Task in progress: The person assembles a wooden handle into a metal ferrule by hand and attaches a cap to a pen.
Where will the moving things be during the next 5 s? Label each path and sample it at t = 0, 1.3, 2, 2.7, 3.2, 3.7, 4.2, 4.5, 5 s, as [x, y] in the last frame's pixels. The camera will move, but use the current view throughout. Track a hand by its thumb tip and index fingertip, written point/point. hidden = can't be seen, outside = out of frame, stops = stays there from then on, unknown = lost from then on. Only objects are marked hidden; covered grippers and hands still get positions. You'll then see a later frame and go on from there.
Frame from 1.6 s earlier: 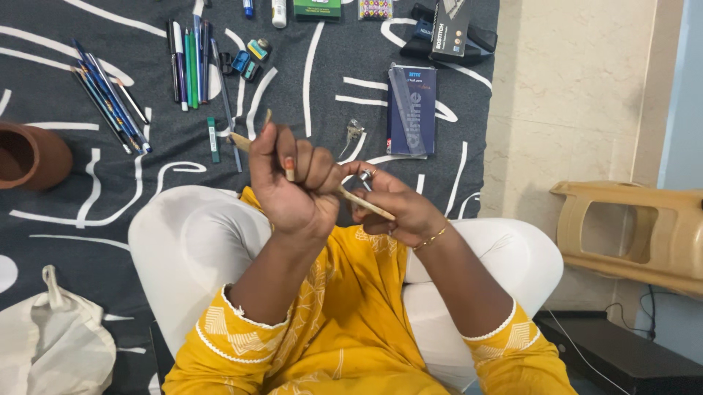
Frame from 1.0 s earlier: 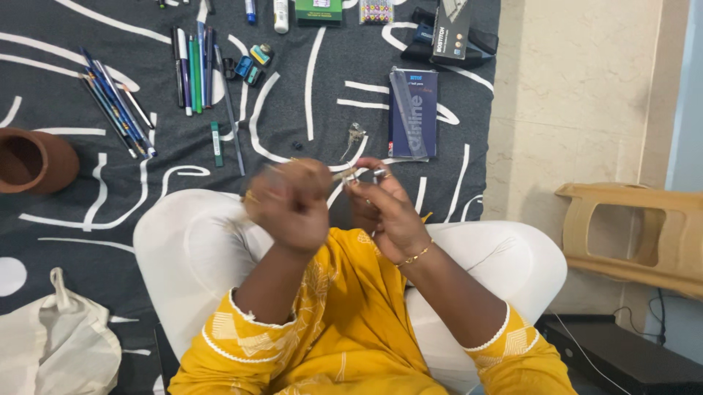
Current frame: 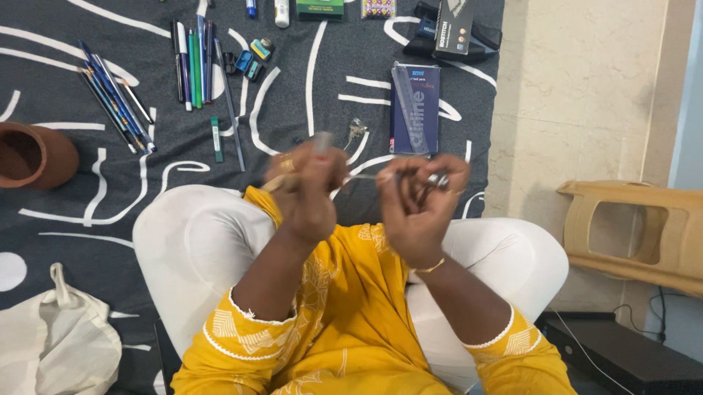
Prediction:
wooden knife-shaped handle: [302, 182] [241, 157] [204, 164] [269, 160] [191, 176] [280, 165] [148, 185] [201, 146] [223, 152]
metal drawing compass: [431, 180] [422, 222] [421, 209] [492, 168] [414, 172] [487, 155] [440, 174] [487, 141] [397, 131]
strip of clear tape: [362, 177] [339, 189] [332, 180] [396, 158] [334, 169] [384, 176] [356, 162] [396, 101] [366, 143]
left hand: [316, 150]/[331, 186] [204, 125]/[240, 153] [152, 143]/[199, 167] [230, 113]/[261, 153] [143, 168]/[192, 185] [268, 102]/[271, 150] [79, 181]/[139, 185] [180, 102]/[215, 138] [171, 95]/[203, 128]
right hand: [387, 177]/[422, 167] [371, 204]/[408, 195] [377, 194]/[417, 184] [450, 141]/[501, 145] [376, 170]/[410, 152] [446, 138]/[494, 138] [405, 162]/[439, 148] [442, 129]/[485, 120] [383, 134]/[391, 119]

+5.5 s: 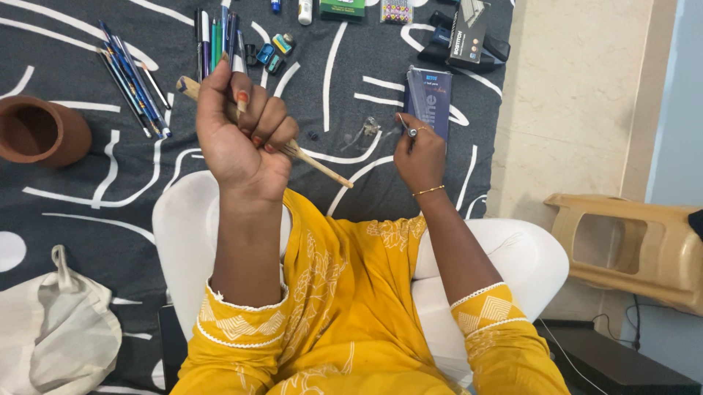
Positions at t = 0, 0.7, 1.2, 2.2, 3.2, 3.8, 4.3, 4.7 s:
wooden knife-shaped handle: [264, 135] [311, 135] [327, 134] [173, 130] [299, 139] [321, 133] stops
metal drawing compass: [409, 129] [374, 198] stops
crumpled wad of clear tape: [370, 127] [370, 127] [370, 127] [376, 122] [412, 165] [401, 201] [398, 204] [396, 212]
left hand: [216, 68]/[235, 109] [290, 81]/[297, 131] [311, 77]/[323, 121] [105, 71]/[139, 115] [337, 119]/[290, 107] [400, 213]/[407, 202] [396, 202]/[401, 198] [385, 210]/[388, 207]
right hand: [407, 132]/[400, 116] [371, 179]/[356, 167] [369, 176]/[365, 198] [380, 134]/[385, 120] [412, 162]/[404, 162] [401, 194]/[400, 184] [405, 209]/[408, 200] [392, 224]/[398, 208]

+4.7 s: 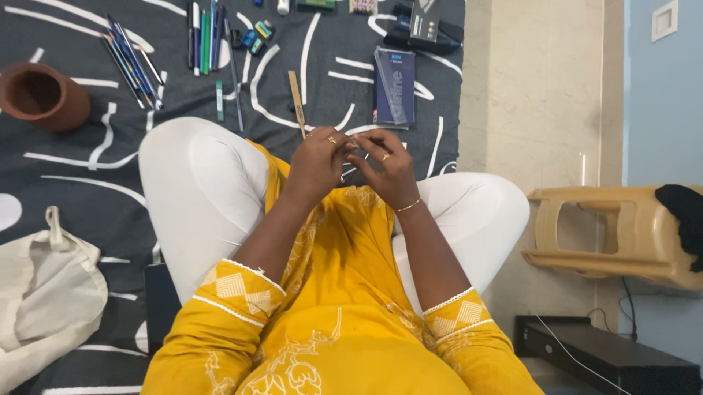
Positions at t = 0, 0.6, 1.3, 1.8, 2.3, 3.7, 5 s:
left hand: [345, 145]/[347, 142] [358, 152]/[348, 167] [354, 148]/[363, 136] [342, 178]/[344, 165] [174, 208]/[159, 208] [171, 286]/[119, 243] [340, 55]/[341, 42]
right hand: [351, 156]/[353, 135] [361, 150]/[362, 148] [375, 144]/[362, 141] [356, 168]/[352, 176] [365, 153]/[365, 155] [365, 138]/[362, 143] [350, 83]/[343, 82]

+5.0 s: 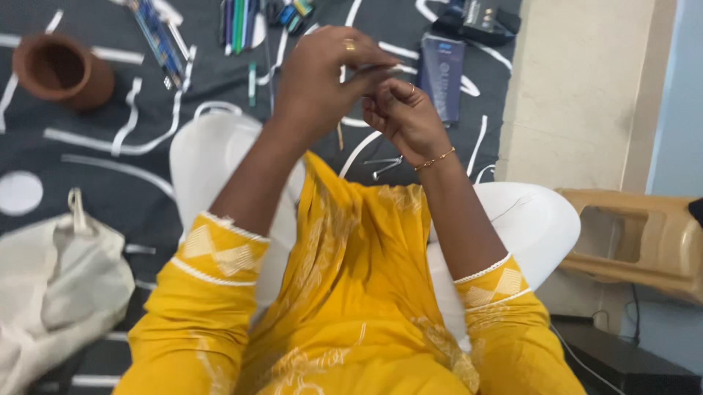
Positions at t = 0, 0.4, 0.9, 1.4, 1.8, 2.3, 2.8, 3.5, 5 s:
wooden knife-shaped handle: [339, 134] [339, 134] [339, 134] [339, 134] [339, 134] [339, 134] [339, 134] [327, 95] outside
crumpled wad of clear tape: hidden [400, 54] [397, 68] [397, 81] hidden hidden hidden hidden hidden
blue ball pen box: [440, 79] [440, 79] [440, 79] [425, 72] [442, 72] [438, 74] [445, 64] [452, 45] [452, 45]
left hand: [388, 71]/[390, 57] [395, 56]/[394, 47] [394, 73]/[394, 75] [390, 78]/[394, 74] [411, 95]/[414, 83] [413, 92]/[410, 84] [315, 61]/[294, 42] [311, 92]/[302, 75] [376, 18]/outside
right hand: [384, 93]/[376, 90] [431, 54]/[430, 45] [407, 59]/[407, 55] [400, 102]/[447, 48] [425, 104]/[462, 56] [412, 117]/[450, 61] [416, 102]/[452, 54] [357, 107]/[363, 103] [411, 52]/[425, 53]

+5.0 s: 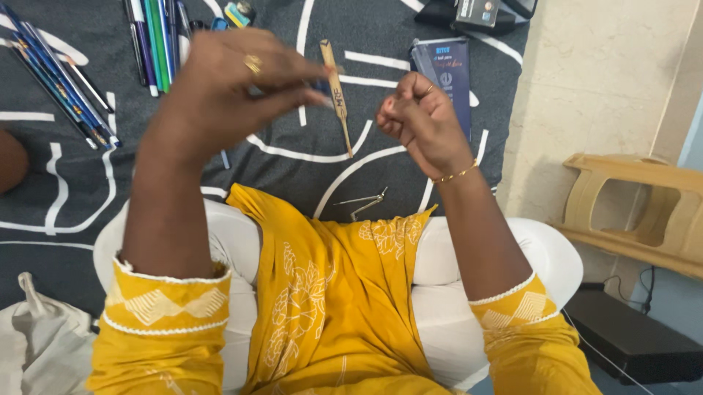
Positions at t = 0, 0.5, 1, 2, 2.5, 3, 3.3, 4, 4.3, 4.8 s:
small dark blue cap: hidden [354, 118] [356, 121] [359, 136] [386, 141] [393, 139] [392, 134] [408, 129] [420, 129] [409, 114]
left hand: [322, 102]/[321, 78] [348, 129]/[354, 104] [352, 135]/[351, 107] [362, 147]/[353, 115] [378, 160]/[394, 63] [393, 142]/[388, 60] [376, 131]/[399, 88] [391, 121]/[377, 65] [397, 136]/[380, 46] [382, 124]/[398, 102]
right hand: [387, 100]/[406, 99] [363, 138]/[370, 119] [369, 127]/[373, 114] [372, 148]/[363, 126] [392, 151]/[397, 138] [398, 145]/[403, 135] [389, 147]/[396, 126] [408, 132]/[400, 120] [409, 130]/[411, 127] [412, 108]/[422, 102]

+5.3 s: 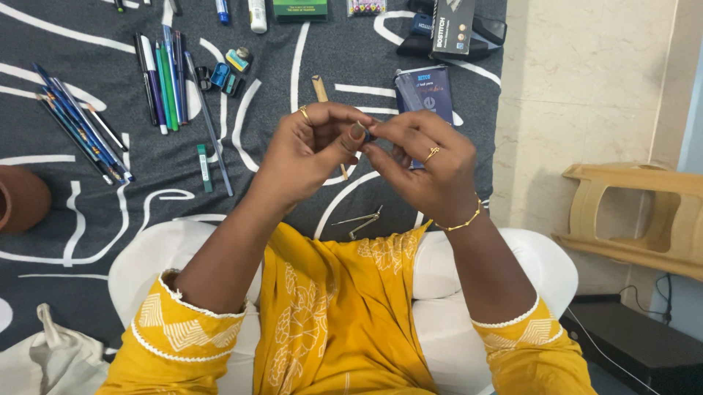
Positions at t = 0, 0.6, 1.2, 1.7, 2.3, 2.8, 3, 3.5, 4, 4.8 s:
small dark blue cap: [369, 134] hidden hidden [393, 155] [385, 156] [392, 171] hidden hidden hidden hidden
left hand: [362, 131]/[369, 120] [374, 158]/[366, 166] [375, 171]/[379, 173] [386, 169]/[388, 108] [385, 168]/[384, 114] [383, 220]/[387, 125] [390, 209]/[403, 139] [369, 210]/[384, 194] [396, 218]/[405, 179] [384, 215]/[392, 181]
right hand: [367, 148]/[376, 130] [364, 176]/[380, 167] [380, 185]/[386, 178] [398, 153]/[407, 171] [391, 154]/[390, 165] [407, 172]/[412, 201] [404, 189]/[411, 212] [400, 196]/[420, 218] [404, 193]/[412, 214] [399, 209]/[412, 191]

